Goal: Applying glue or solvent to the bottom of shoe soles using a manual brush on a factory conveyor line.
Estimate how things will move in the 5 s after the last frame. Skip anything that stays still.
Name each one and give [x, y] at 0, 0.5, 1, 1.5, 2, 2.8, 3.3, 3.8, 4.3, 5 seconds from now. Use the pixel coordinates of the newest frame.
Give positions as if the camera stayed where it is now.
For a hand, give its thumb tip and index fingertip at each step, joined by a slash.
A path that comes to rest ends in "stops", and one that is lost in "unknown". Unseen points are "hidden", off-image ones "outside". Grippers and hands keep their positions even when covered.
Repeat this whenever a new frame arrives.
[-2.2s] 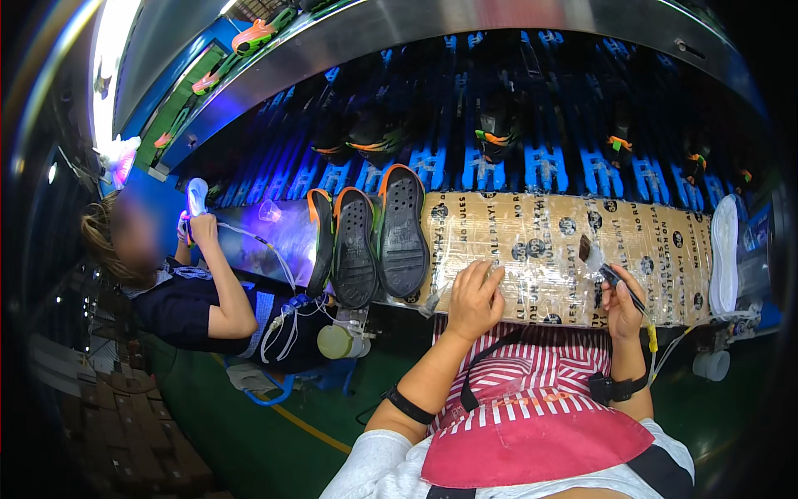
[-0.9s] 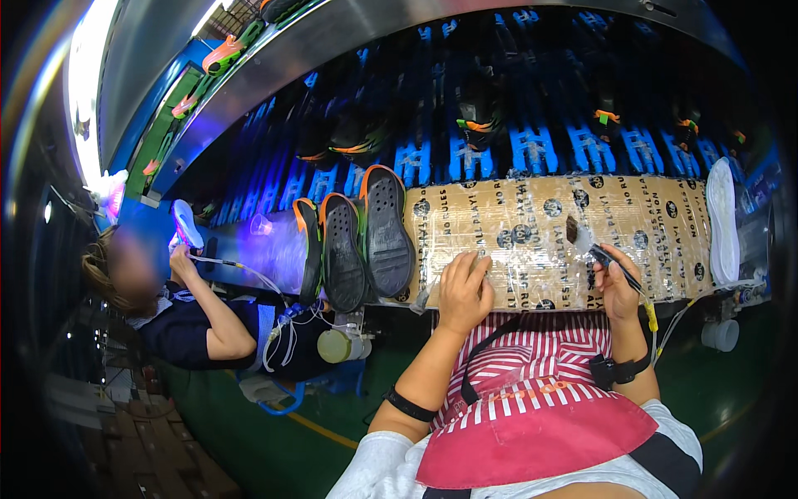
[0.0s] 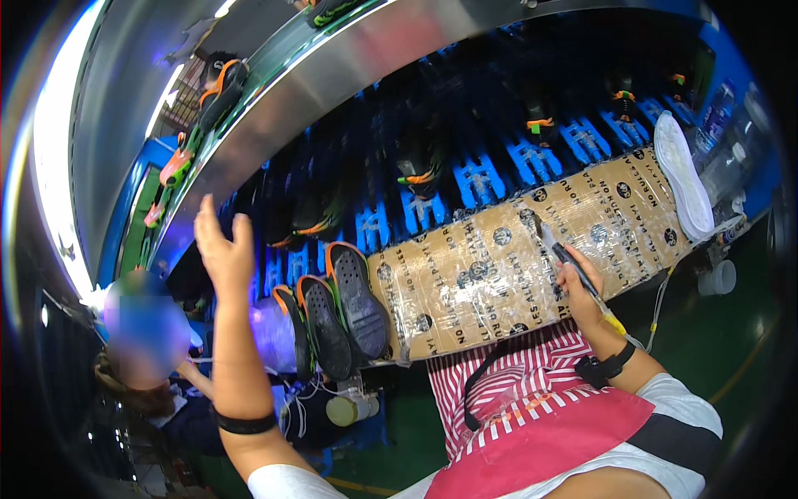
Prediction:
glue brush with black handle and feed tube: [571, 264] [562, 272] [561, 273] [573, 262] [587, 281] [534, 360] [502, 398] [502, 394] [493, 424] [503, 416]
black sole with orange and green trim: [185, 155] [189, 144] [163, 165] [390, 314] [453, 323] [462, 334] [452, 334] [442, 335] [422, 336] [372, 346]
left hand: [239, 216]/[208, 196] [186, 161]/[161, 163] [150, 202]/[153, 204] [370, 410]/[360, 412] [431, 365]/[452, 352] [466, 361]/[488, 345] [454, 371]/[484, 351] [440, 370]/[478, 348] [427, 367]/[466, 345] [384, 379]/[414, 347]
right hand: [567, 265]/[564, 248] [555, 273]/[558, 252] [552, 271]/[556, 251] [566, 259]/[564, 244] [583, 279]/[574, 261] [517, 362]/[512, 348] [486, 398]/[476, 389] [487, 384]/[481, 370] [481, 418]/[469, 412] [487, 434]/[472, 426]

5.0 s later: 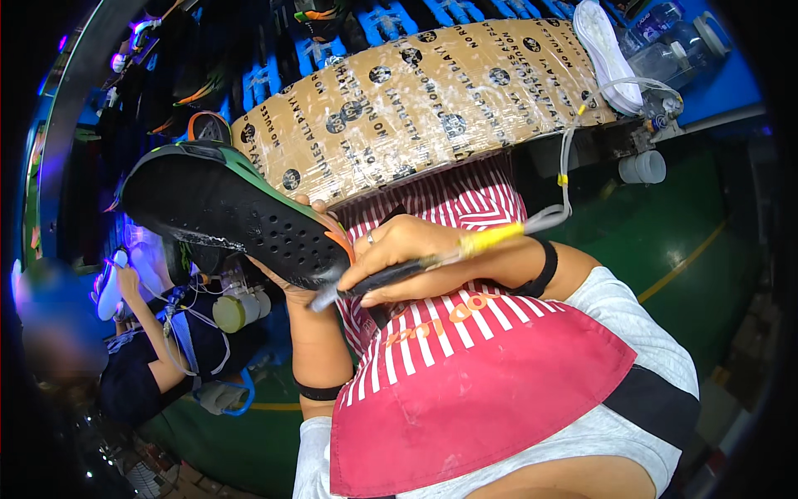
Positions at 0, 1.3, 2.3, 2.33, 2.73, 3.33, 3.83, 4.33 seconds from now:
glue brush with black handle and feed tube: [393, 274] [402, 277] [425, 194] [426, 189] [429, 173] [370, 146] [361, 158] [342, 204]
black sole with orange and green trim: [237, 215] [371, 180] [239, 186] [251, 188] [298, 196] [359, 202] [344, 203] [326, 196]
left hand: [246, 246]/[275, 198] [315, 204]/[341, 208] [232, 211]/[257, 170] [231, 217]/[260, 172] [276, 232]/[308, 190] [321, 233]/[357, 202] [305, 231]/[340, 194] [288, 242]/[321, 196]
right hand: [375, 302]/[353, 291] [383, 288]/[359, 283] [414, 215]/[393, 191] [415, 210]/[395, 186] [403, 187]/[391, 169] [343, 139]/[346, 121] [336, 160]/[332, 134] [327, 197]/[313, 175]

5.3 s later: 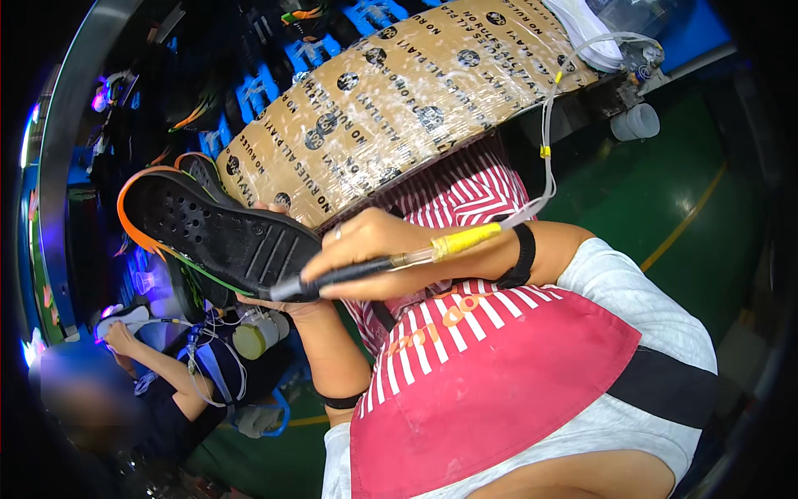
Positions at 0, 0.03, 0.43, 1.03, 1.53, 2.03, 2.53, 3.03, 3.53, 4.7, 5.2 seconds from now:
glue brush with black handle and feed tube: [358, 269] [353, 266] [367, 275] [386, 284] [385, 288] [402, 288] [403, 280] [387, 202] [403, 170] [413, 144] [421, 147]
black sole with orange and green trim: [218, 235] [218, 235] [205, 244] [261, 199] [337, 205] [345, 246] [331, 254] [344, 230] [332, 219] [65, 228] hidden
left hand: [240, 299]/[254, 210] [238, 301]/[253, 211] [227, 312]/[243, 218] [224, 272]/[249, 218] [268, 225]/[302, 208] [299, 221]/[319, 223] [282, 234]/[304, 236] [294, 236]/[328, 222] [287, 237]/[321, 210] [72, 337]/[58, 335] [45, 141]/[40, 151]
right hand: [335, 300]/[312, 285] [331, 292]/[311, 277] [341, 300]/[319, 288] [379, 309]/[352, 308] [370, 303]/[346, 306] [395, 293]/[365, 301] [393, 279]/[364, 290] [362, 233]/[352, 221] [372, 182]/[361, 163] [395, 155]/[386, 140] [399, 161]/[389, 144]

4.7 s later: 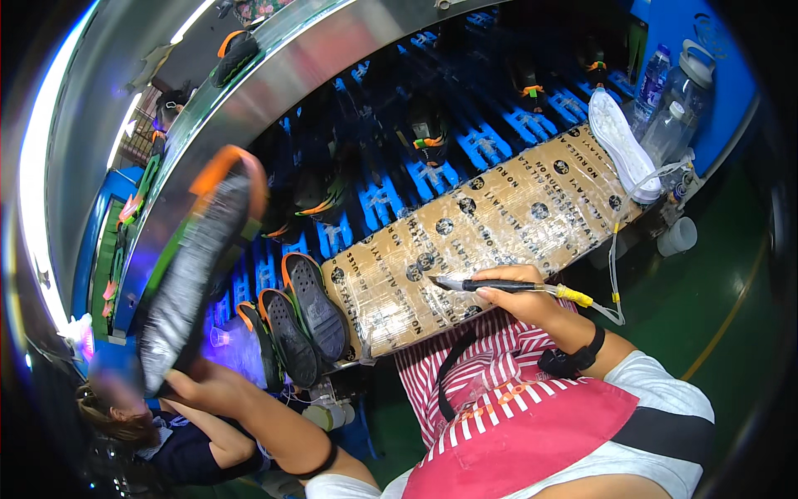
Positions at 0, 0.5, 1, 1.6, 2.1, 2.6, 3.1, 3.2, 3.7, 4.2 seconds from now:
glue brush with black handle and feed tube: [496, 286] [502, 288] [501, 265] [502, 267] [496, 268] [498, 274] [504, 270] [506, 267] [519, 266] [509, 279]
black sole with orange and green trim: [197, 268] [157, 163] hidden hidden hidden hidden hidden hidden hidden hidden
left hand: [171, 349]/[148, 338] [180, 180]/[165, 180] [255, 302]/[247, 270] [441, 360]/[459, 346] [424, 362]/[446, 361] [416, 358]/[433, 352] [404, 370]/[408, 355] [365, 364]/[365, 345] [184, 207]/[160, 195] [167, 191]/[161, 184]
right hand: [482, 293]/[477, 281] [485, 297]/[478, 284] [473, 267]/[466, 258] [477, 271]/[473, 257] [471, 272]/[465, 259] [472, 276]/[466, 263] [492, 271]/[485, 262] [494, 269]/[486, 259] [509, 270]/[501, 258] [495, 283]/[491, 268]

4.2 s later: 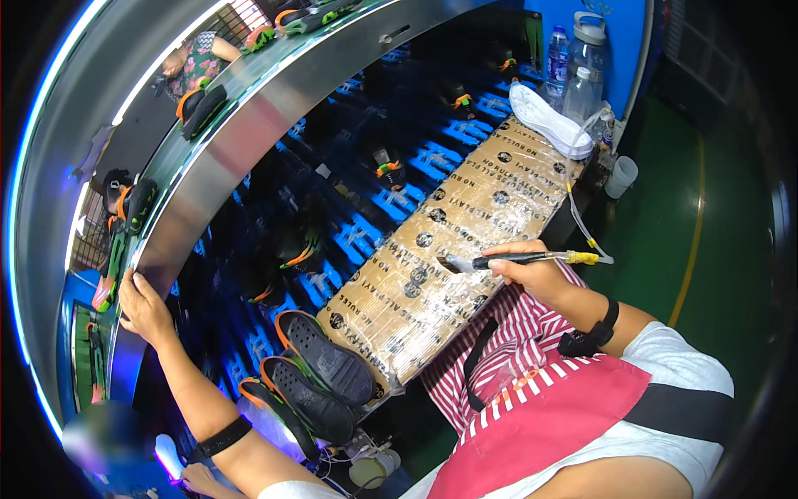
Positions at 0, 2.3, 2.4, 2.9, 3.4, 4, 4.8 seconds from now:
glue brush with black handle and feed tube: [505, 258] [526, 235] [522, 238] [531, 231] [532, 240] [511, 280] [491, 330]
black sole with orange and green trim: [112, 268] hidden hidden [367, 306] [448, 334] [441, 327] [445, 327]
left hand: [138, 275]/[129, 270] [115, 203]/[115, 195] [113, 251]/[114, 244] [380, 410]/[338, 376] [439, 359]/[465, 333] [425, 350]/[461, 320] [439, 354]/[457, 325]
right hand: [494, 266]/[484, 256] [505, 240]/[495, 232] [509, 241]/[500, 237] [524, 230]/[514, 226] [525, 243]/[513, 233] [501, 293]/[487, 285] [474, 330]/[463, 315]

